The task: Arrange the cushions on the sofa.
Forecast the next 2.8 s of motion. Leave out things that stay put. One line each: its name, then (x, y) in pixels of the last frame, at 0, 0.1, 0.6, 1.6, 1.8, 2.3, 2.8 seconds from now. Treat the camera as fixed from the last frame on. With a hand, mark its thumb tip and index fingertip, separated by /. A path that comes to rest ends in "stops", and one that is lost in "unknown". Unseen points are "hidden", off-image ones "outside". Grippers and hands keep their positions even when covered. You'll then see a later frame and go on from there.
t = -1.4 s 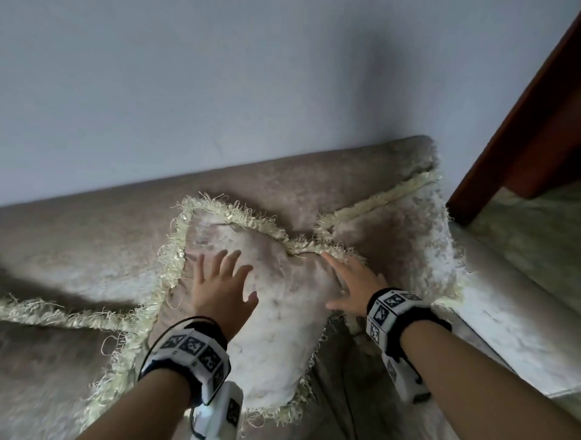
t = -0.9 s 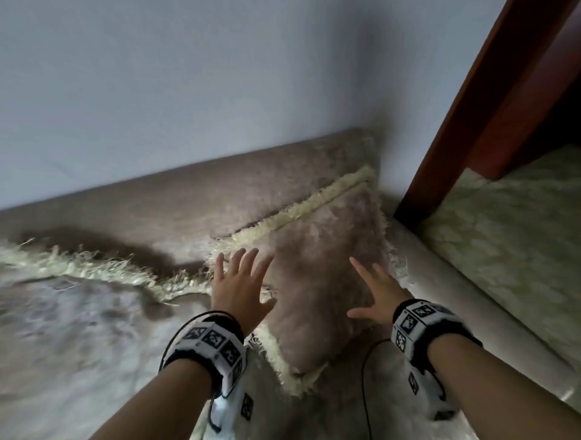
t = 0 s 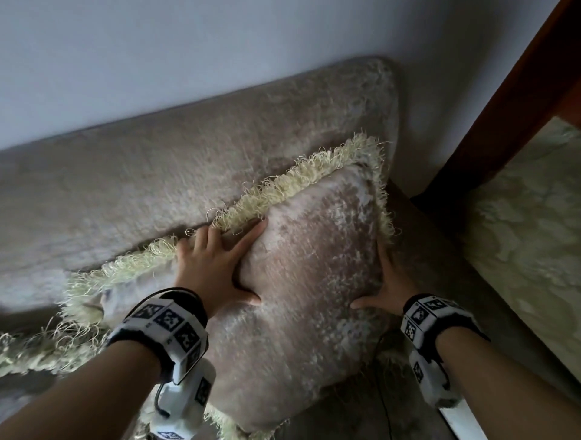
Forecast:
taupe velvet cushion with cream fringe: (277, 295) (275, 293) (270, 308) (225, 335) (237, 333) (240, 338) (248, 321)
left hand: (264, 308)/(258, 223) (265, 307)/(259, 222) (247, 338)/(235, 225) (192, 354)/(156, 258) (209, 345)/(188, 266) (206, 422)/(205, 305) (221, 382)/(200, 297)
right hand: (346, 305)/(379, 232) (342, 304)/(372, 236) (364, 327)/(385, 243) (280, 308)/(280, 199) (272, 305)/(280, 208) (331, 344)/(331, 250) (318, 307)/(311, 231)

